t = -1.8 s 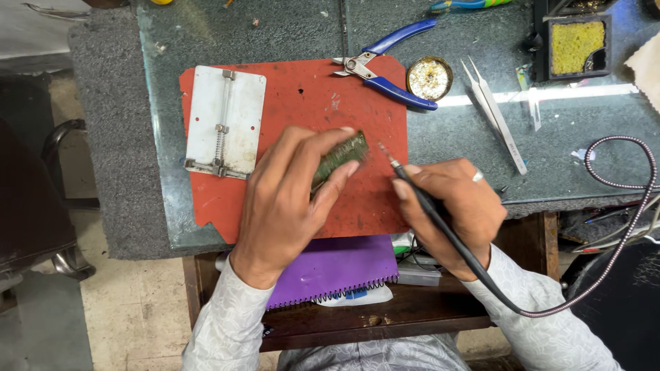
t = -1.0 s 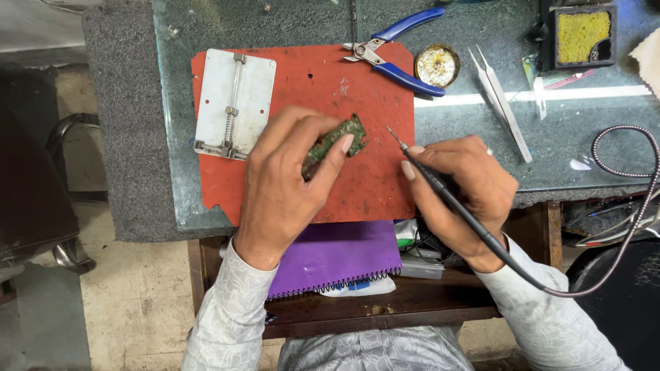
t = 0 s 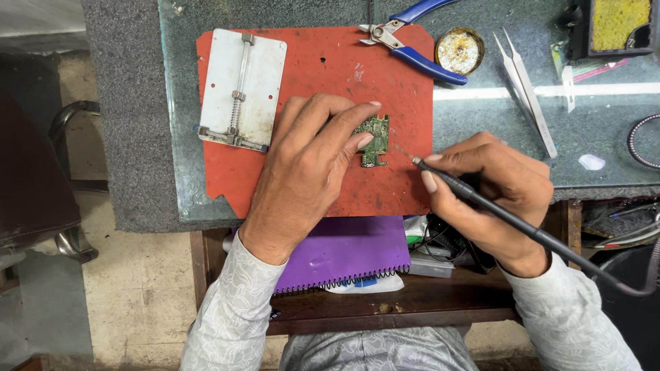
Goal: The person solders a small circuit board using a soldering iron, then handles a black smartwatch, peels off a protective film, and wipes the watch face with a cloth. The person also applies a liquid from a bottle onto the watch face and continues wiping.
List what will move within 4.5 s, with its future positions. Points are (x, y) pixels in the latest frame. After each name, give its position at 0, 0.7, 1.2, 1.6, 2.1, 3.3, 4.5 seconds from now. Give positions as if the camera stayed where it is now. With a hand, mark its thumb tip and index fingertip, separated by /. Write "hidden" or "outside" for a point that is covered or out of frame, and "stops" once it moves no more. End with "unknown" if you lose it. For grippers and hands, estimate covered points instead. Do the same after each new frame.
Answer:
small green circuit board: (366, 139) (366, 127) (369, 114) (371, 103) (374, 101) (364, 99) (368, 99)
black corded soldering iron: (497, 211) (484, 202) (490, 186) (492, 174) (494, 175) (462, 182) (458, 188)
left hand: (366, 141)/(375, 105) (370, 134)/(374, 99) (373, 123)/(380, 87) (375, 113)/(381, 77) (379, 109)/(383, 75) (378, 105)/(376, 70) (385, 106)/(380, 74)
right hand: (427, 173)/(440, 162) (418, 166)/(432, 156) (421, 152)/(436, 144) (423, 144)/(435, 132) (424, 141)/(439, 129) (412, 139)/(428, 129) (413, 136)/(426, 125)

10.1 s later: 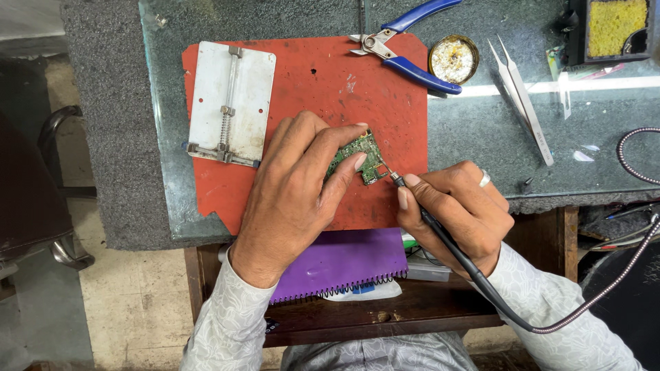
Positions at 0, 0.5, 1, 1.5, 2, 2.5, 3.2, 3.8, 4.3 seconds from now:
small green circuit board: (349, 154) (347, 152) (364, 166) (307, 155) (316, 146) (310, 136) (318, 114) (313, 118) (312, 112)
black corded soldering iron: (447, 238) (446, 237) (475, 231) (510, 208) (477, 229) (504, 218) (588, 115) (574, 120) (565, 111)
left hand: (362, 159)/(359, 131) (363, 157)/(360, 129) (365, 168)/(371, 147) (326, 151)/(316, 118) (320, 142)/(312, 108) (328, 141)/(311, 90) (324, 143)/(322, 64) (328, 147)/(314, 73) (328, 141)/(315, 68)
right hand: (399, 187)/(408, 178) (399, 189)/(408, 180) (437, 176)/(459, 165) (447, 153)/(451, 140) (428, 176)/(421, 169) (444, 164)/(440, 143) (509, 42)/(515, 14) (514, 46)/(514, 14) (505, 41)/(504, 10)

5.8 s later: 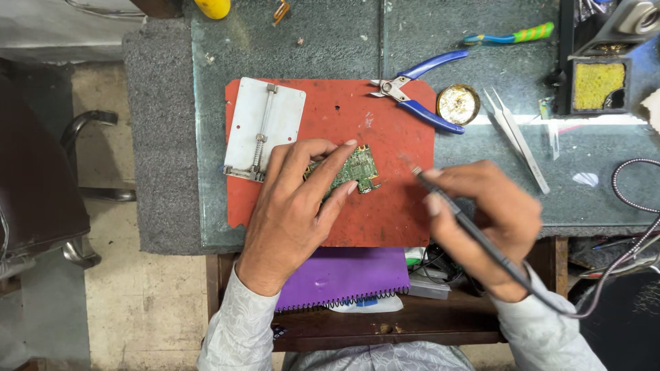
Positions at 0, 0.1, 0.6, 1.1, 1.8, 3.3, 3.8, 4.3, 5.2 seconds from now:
small green circuit board: (344, 172) (348, 168) (352, 156) (351, 156) (351, 159) (353, 182) (358, 178) (363, 174) (353, 177)
black corded soldering iron: (470, 227) (450, 238) (439, 225) (433, 222) (438, 222) hidden hidden hidden (436, 250)
left hand: (353, 188)/(353, 140) (352, 184)/(354, 138) (355, 171)/(359, 128) (354, 171)/(355, 128) (358, 174)/(353, 132) (364, 194)/(356, 160) unknown
right hand: (434, 199)/(441, 178) (413, 202)/(420, 185) (402, 191)/(410, 179) stops

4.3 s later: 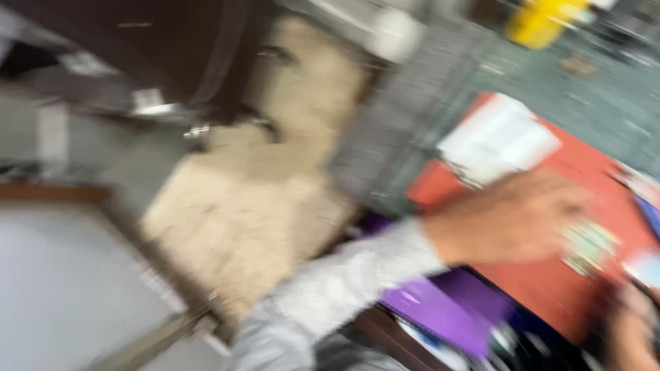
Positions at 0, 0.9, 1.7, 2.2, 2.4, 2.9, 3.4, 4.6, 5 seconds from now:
small green circuit board: (586, 245) (613, 243) (616, 241) (619, 243) (618, 243) (620, 243) (614, 243) stops
black corded soldering iron: hidden (658, 367) (651, 361) (651, 363) (652, 363) (649, 363) outside outside outside
left hand: (563, 251)/(575, 223) (597, 236)/(642, 219) (596, 232)/(641, 219) (599, 233)/(644, 220) (599, 234)/(643, 223) (599, 235)/(647, 223) (589, 234)/(645, 222) stops
right hand: (609, 276)/(623, 277) (610, 300)/(639, 299) (605, 293)/(629, 293) (607, 293)/(629, 291) (605, 293)/(628, 291) (603, 293)/(628, 288) (617, 298)/(649, 299) (609, 295)/(638, 304) (611, 294)/(638, 303)

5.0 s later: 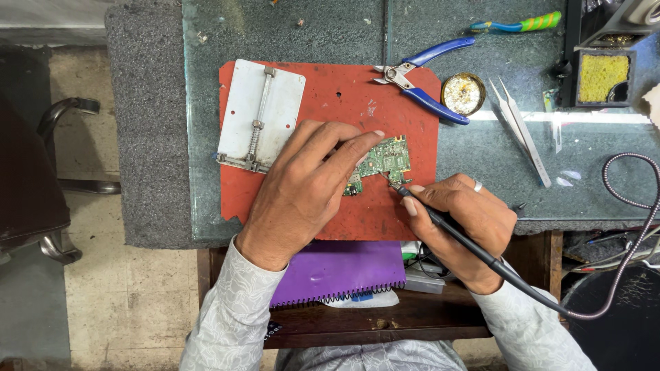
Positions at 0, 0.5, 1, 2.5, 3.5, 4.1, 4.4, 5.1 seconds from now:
black corded soldering iron: (462, 237) (461, 239) (460, 240) (456, 240) (451, 241) (450, 240) stops
right hand: (404, 199)/(421, 195) (405, 199)/(421, 198) (404, 197)/(421, 199) (401, 201)/(417, 199) (393, 205)/(410, 200) (394, 205)/(409, 200) (389, 209)/(406, 200) (394, 205)/(408, 196)

